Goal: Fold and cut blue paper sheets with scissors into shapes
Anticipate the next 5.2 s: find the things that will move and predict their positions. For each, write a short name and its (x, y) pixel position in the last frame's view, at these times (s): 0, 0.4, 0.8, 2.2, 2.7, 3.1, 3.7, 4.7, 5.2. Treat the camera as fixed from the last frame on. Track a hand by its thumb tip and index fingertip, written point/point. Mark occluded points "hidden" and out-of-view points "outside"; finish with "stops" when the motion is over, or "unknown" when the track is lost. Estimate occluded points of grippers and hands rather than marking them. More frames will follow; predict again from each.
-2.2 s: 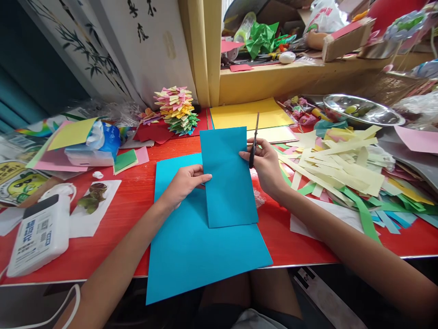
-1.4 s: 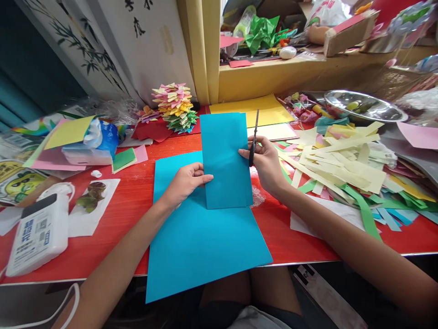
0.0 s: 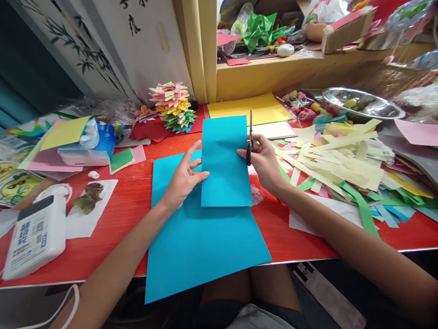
black-handled scissors: (250, 143) (252, 139) (249, 145) (230, 168) (229, 169) (229, 168) (230, 167) (230, 165) (231, 163)
narrow blue paper sheet: (225, 163) (221, 158) (182, 129) (160, 113) (158, 111) (164, 114) (169, 117) (178, 120) (179, 119)
left hand: (212, 172)/(202, 145) (209, 171)/(207, 150) (180, 152)/(170, 127) (166, 146)/(148, 119) (166, 146)/(146, 119) (170, 147)/(153, 121) (174, 150)/(159, 122) unknown
right hand: (238, 150)/(245, 141) (241, 145)/(246, 137) (241, 146)/(244, 157) (221, 174)/(231, 184) (219, 178)/(229, 185) (219, 175)/(226, 183) (220, 176)/(232, 185) (221, 170)/(234, 183) (221, 166)/(234, 184)

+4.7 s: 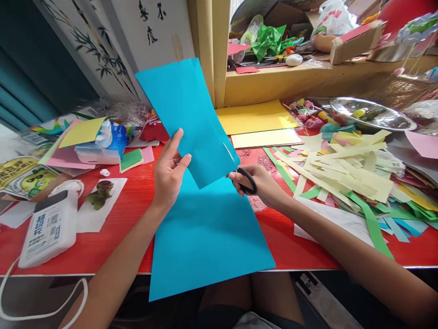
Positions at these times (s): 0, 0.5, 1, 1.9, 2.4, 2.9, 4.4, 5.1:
black-handled scissors: (237, 169) (239, 168) (241, 168) (239, 168) (247, 173) (261, 149) (244, 177) (239, 173)
narrow blue paper sheet: (190, 125) (192, 124) (197, 126) (197, 127) (194, 132) (229, 158) (197, 149) (203, 150)
right hand: (229, 174)/(240, 187) (230, 171)/(240, 188) (233, 167)/(238, 186) (230, 171)/(240, 189) (241, 172)/(243, 186) (246, 159)/(246, 150) (233, 183)/(251, 199) (223, 178)/(245, 187)

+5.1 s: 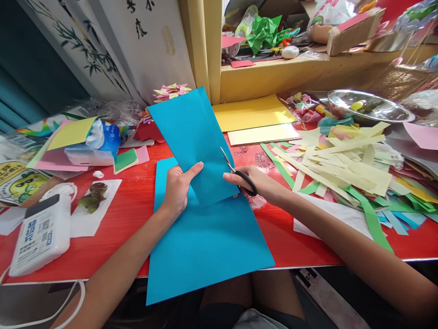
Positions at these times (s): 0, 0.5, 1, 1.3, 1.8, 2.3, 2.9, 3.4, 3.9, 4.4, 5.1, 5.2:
narrow blue paper sheet: (198, 148) (196, 147) (196, 147) (197, 148) (197, 148) (200, 151) (203, 152) (206, 156) (208, 158) (213, 160) (218, 165) (217, 165)
left hand: (204, 163)/(201, 164) (204, 164)/(201, 164) (203, 163)/(201, 162) (205, 163)/(201, 163) (205, 163)/(201, 163) (206, 165)/(203, 169) (209, 167)/(205, 168) (212, 168)/(211, 166) (213, 169)/(213, 169) (216, 172)/(214, 171) (221, 175)/(208, 187) (221, 175)/(211, 186)
right hand: (219, 177)/(242, 185) (221, 179)/(243, 183) (220, 180)/(241, 185) (221, 179)/(240, 186) (221, 180)/(237, 187) (222, 177)/(243, 185) (222, 176)/(244, 185) (224, 174)/(243, 185) (223, 174)/(245, 184) (226, 171)/(245, 184) stops

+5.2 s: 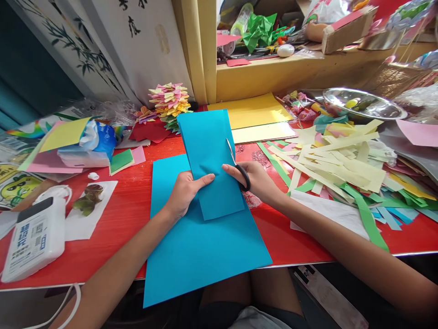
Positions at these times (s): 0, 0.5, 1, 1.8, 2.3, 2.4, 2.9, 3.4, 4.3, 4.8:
black-handled scissors: (236, 164) (238, 162) (240, 160) (245, 157) (247, 156) (248, 154) (249, 153) (252, 151) stops
narrow blue paper sheet: (214, 164) (216, 167) (218, 169) (221, 171) (223, 172) (224, 174) (225, 176) (228, 181) stops
left hand: (217, 175)/(208, 186) (220, 178)/(219, 176) (223, 180)/(224, 172) (225, 182)/(226, 172) (226, 184)/(227, 173) (226, 184)/(228, 174) (228, 187)/(229, 182) (230, 189)/(229, 190) (232, 191)/(226, 196) (230, 189)/(229, 187)
right hand: (222, 169)/(244, 180) (226, 165)/(245, 178) (228, 163)/(247, 178) (234, 158)/(252, 173) (234, 156)/(253, 172) (234, 154)/(253, 172) (237, 153)/(254, 171) (239, 150)/(255, 169) stops

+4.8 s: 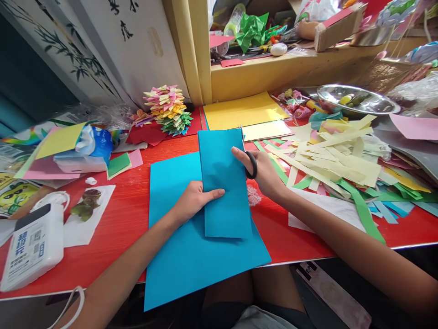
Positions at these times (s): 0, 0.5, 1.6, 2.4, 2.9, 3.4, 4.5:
black-handled scissors: (245, 151) (247, 150) (211, 189) (201, 204) stops
narrow blue paper sheet: (224, 183) (225, 183) (175, 155) (177, 155) (186, 159) (194, 157) (221, 168)
thin blue paper strip: hidden hidden (239, 160) (241, 181) (282, 116) hidden (349, 124)
left hand: (227, 189)/(227, 187) (227, 189)/(228, 187) (177, 156)/(172, 157) (181, 158)/(174, 159) (190, 161)/(182, 166) (197, 163)/(197, 159) (174, 159)/(164, 149)
right hand: (236, 150)/(251, 168) (238, 147)/(251, 168) (217, 194)/(206, 182) (241, 179)/(237, 175) (296, 112)/(288, 113) (299, 108)/(284, 116) (231, 154)/(224, 157)

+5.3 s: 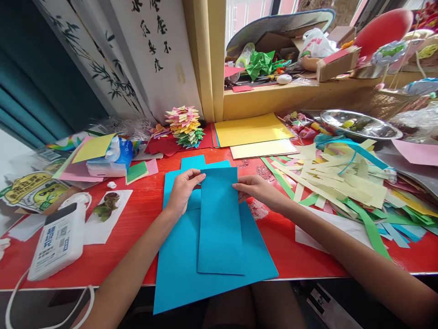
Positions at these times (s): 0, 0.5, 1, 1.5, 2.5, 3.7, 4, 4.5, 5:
narrow blue paper sheet: (220, 219) (210, 227) (207, 228) (211, 229) (220, 220) (229, 187) (233, 181) (246, 163) (265, 136)
left hand: (207, 174)/(206, 176) (209, 177)/(207, 170) (202, 172)/(195, 163) (205, 173)/(199, 163) (208, 174)/(203, 163) (216, 180)/(215, 169) (217, 181)/(216, 170) (218, 183)/(218, 171) (218, 184)/(218, 172)
right hand: (230, 185)/(232, 192) (224, 182)/(223, 183) (205, 171)/(204, 176) (203, 172)/(206, 176) (208, 166)/(211, 170) (229, 135)/(227, 140) (237, 128)/(234, 131) (253, 113)/(251, 116) (289, 85)/(282, 83)

